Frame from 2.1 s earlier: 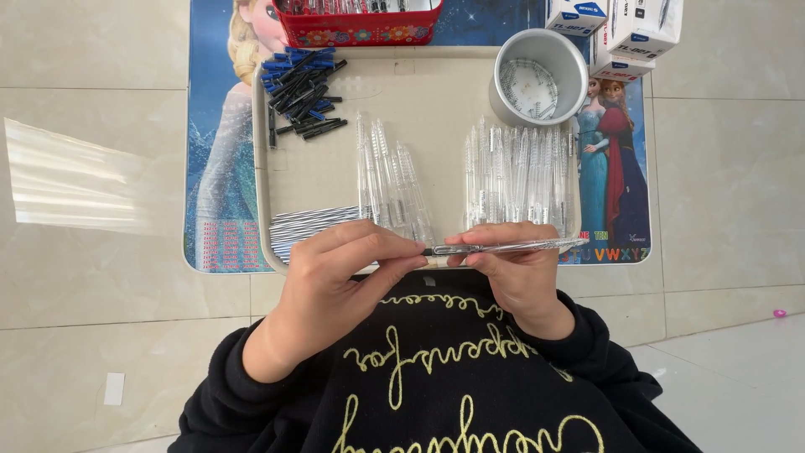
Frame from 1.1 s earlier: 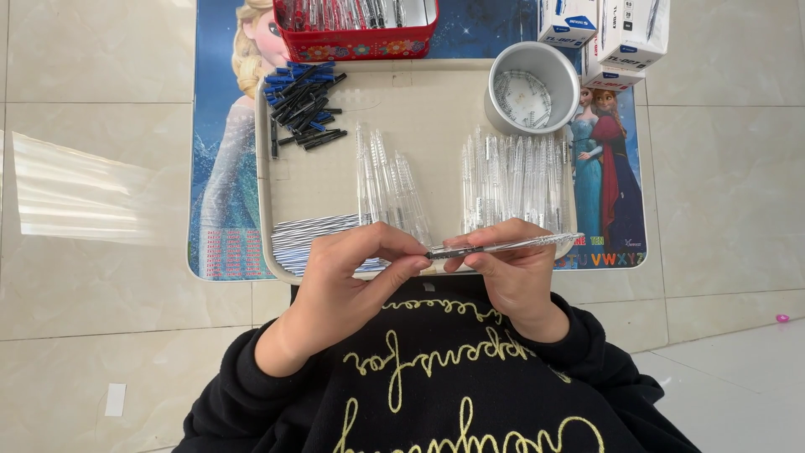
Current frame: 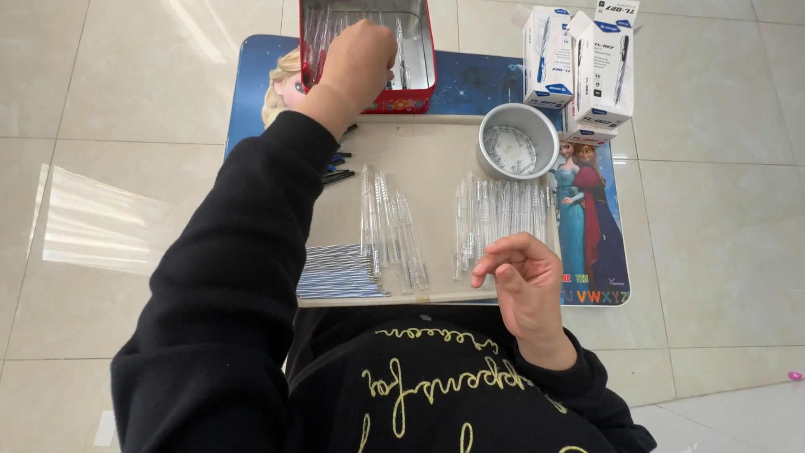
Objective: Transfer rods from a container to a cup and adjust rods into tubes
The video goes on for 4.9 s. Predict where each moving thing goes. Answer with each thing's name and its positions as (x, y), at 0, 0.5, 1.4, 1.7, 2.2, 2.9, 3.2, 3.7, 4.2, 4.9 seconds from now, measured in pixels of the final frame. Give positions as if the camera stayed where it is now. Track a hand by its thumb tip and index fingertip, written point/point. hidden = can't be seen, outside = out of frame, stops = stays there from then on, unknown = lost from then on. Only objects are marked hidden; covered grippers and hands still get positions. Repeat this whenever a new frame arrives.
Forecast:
thin striped pen refill: hidden hidden (325, 262) (320, 257) (307, 257) (305, 255) (309, 256) (332, 256) (446, 270) (363, 253)
left hand: (372, 69)/(379, 72) (316, 165)/(312, 164) (312, 274)/(305, 265) (296, 263)/(294, 261) (263, 287)/(259, 282) (267, 284)/(266, 282) (271, 288)/(271, 285) (315, 287)/(320, 268) (386, 292)/(403, 276) (339, 271)/(340, 264)
right hand: (500, 270)/(488, 251) (508, 258)/(495, 248) (433, 253)/(429, 237) (524, 158)/(520, 153) (524, 144)/(517, 143) (526, 146)/(517, 149) (520, 147)/(515, 146) (502, 167)/(498, 160) (491, 259)/(477, 253) (403, 257)/(413, 259)

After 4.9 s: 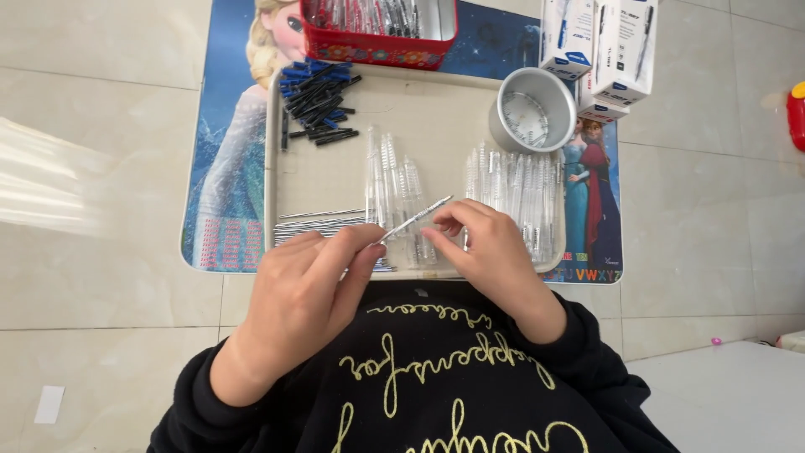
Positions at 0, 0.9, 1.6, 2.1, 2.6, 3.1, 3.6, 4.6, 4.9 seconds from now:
thin striped pen refill: (402, 226) (457, 247) (469, 242) hidden hidden hidden hidden hidden hidden
clear plastic pen tube: (418, 208) (536, 200) (526, 224) (536, 200) (516, 204) (508, 209) (514, 221) (518, 225) (444, 33)
black pen plunger: hidden hidden (328, 131) (328, 131) (312, 135) (422, 202) (450, 224) (467, 230) hidden
left hand: (374, 246)/(375, 238) (410, 263)/(410, 255) (426, 253)/(428, 245) (307, 169)/(303, 161) (295, 145)/(290, 138) (380, 208)/(385, 204) (415, 228)/(421, 220) (452, 235)/(446, 236) (429, 65)/(414, 67)
right hand: (425, 232)/(434, 234) (535, 200)/(526, 200) (510, 227)/(512, 222) (548, 203)/(535, 193) (524, 205)/(510, 198) (509, 210)/(498, 207) (506, 222)/(493, 218) (496, 231)/(481, 224) (511, 214)/(489, 199)

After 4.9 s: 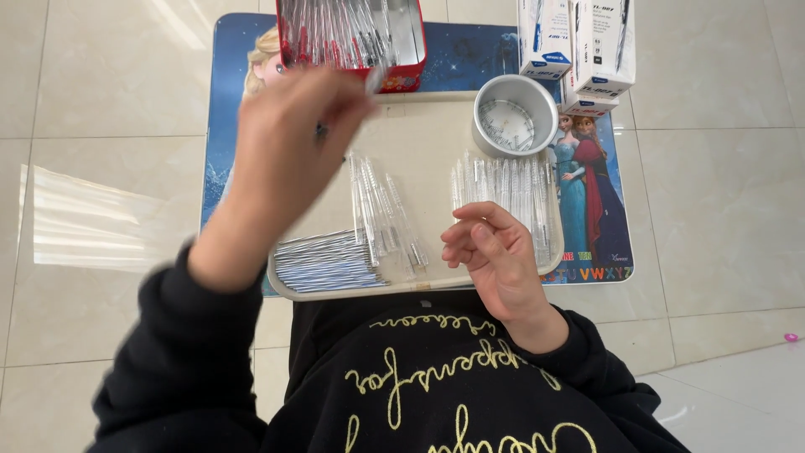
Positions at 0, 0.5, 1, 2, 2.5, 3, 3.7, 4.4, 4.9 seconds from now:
thin striped pen refill: hidden hidden hidden (313, 257) (309, 254) (395, 277) (411, 284) (365, 275) (378, 274)
clear plastic pen tube: hidden hidden hidden hidden hidden (375, 241) (375, 241) (391, 250) (478, 224)
left hand: (370, 104)/(356, 108) (365, 50)/(363, 60) (320, 217)/(318, 214) (284, 262)/(282, 257) (263, 256)/(268, 263) (352, 307)/(355, 290) (381, 300)/(373, 300) (330, 297)/(338, 298) (341, 292)/(350, 295)
right hand: (476, 228)/(457, 215) (485, 224)/(474, 221) (442, 240)/(441, 239) (486, 148)/(486, 135) (503, 134)/(499, 133) (476, 240)/(471, 232) (424, 285)/(427, 274) (404, 237)/(415, 238) (476, 233)/(472, 230)

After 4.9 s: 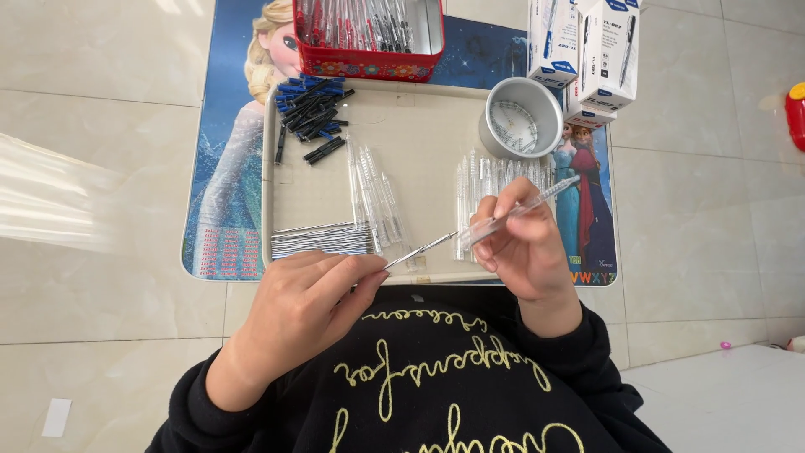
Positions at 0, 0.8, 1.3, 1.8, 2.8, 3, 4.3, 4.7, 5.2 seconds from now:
clear plastic pen tube: (518, 210) (517, 207) (486, 211) (491, 212) (491, 226) (492, 226) (495, 229) (493, 240) (418, 155)
black pen plunger: (327, 151) (327, 151) (329, 156) (331, 161) (418, 234) (422, 234) (438, 243) (445, 247) hidden
left hand: (375, 270)/(387, 272) (374, 250)/(386, 256) (357, 203)/(360, 151) (315, 172)/(306, 171) (389, 237)/(392, 233) (394, 239)/(394, 239) (411, 250)/(414, 244) (426, 258)/(427, 247) (385, 188)/(378, 195)
right hand: (508, 221)/(503, 218) (492, 220)/(479, 219) (497, 214)/(487, 200) (491, 216)/(482, 205) (468, 235)/(456, 223) (473, 234)/(459, 222) (480, 237)/(467, 226) (472, 249)/(461, 236) (496, 225)/(466, 194)

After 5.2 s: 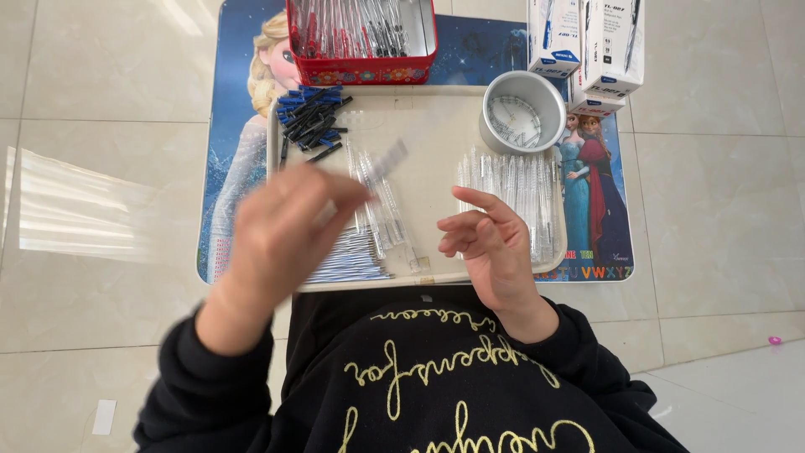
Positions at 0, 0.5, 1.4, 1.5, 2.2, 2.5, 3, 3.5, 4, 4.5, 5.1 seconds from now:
thin striped pen refill: hidden hidden hidden hidden (321, 246) (314, 249) (320, 246) (321, 245) (428, 247) stops
left hand: (366, 191)/(357, 199) (379, 42)/(368, 38) (310, 228)/(310, 217) (309, 244)/(310, 233) (288, 245)/(283, 256) (271, 261)/(262, 271) (282, 267)/(270, 277) (283, 268)/(274, 277) (385, 276)/(400, 259) (400, 274)/(410, 264) (392, 273)/(412, 259)
right hand: (485, 222)/(457, 192) (493, 219)/(471, 221) (492, 215)/(476, 231) (493, 214)/(476, 232) (532, 131)/(523, 127) (517, 141)/(506, 144) (510, 148)/(506, 144) (504, 127)/(503, 129) (486, 196)/(473, 191) (472, 212)/(454, 211) (438, 237)/(430, 232)

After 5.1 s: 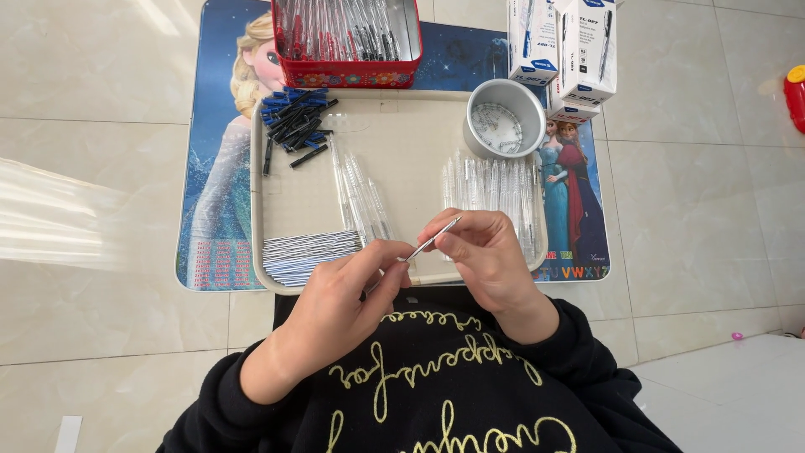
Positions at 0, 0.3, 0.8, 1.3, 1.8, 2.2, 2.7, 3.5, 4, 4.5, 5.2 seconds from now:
thin striped pen refill: (428, 242) (388, 232) (352, 232) (371, 244) (419, 249) (413, 235) hidden hidden hidden hidden hidden
clear plastic pen tube: (380, 216) (380, 216) (389, 229) (483, 191) (503, 209) (483, 221) (489, 203) (483, 214) (477, 220) (460, 238) outside
black pen plunger: (309, 156) (309, 156) (309, 156) (309, 156) (309, 156) (309, 156) (309, 156) (338, 185) (401, 234) (412, 248) hidden
left hand: (394, 271)/(414, 257) (358, 264)/(375, 249) (326, 262)/(338, 253) (339, 276)/(347, 265) (373, 271)/(380, 259) (360, 246)/(379, 237) (374, 256)/(384, 157) (320, 202)/(322, 197) (362, 242)/(379, 245) (391, 257)/(393, 242) (367, 37)/(352, 44)
right hand: (438, 236)/(430, 231) (402, 227)/(402, 215) (391, 229)/(402, 233) (458, 189)/(473, 209) (503, 212)/(487, 212) (478, 223)/(467, 214) (506, 208)/(492, 195) (485, 215)/(473, 205) (478, 221)/(467, 215) (454, 245)/(443, 235) (487, 222)/(466, 196)

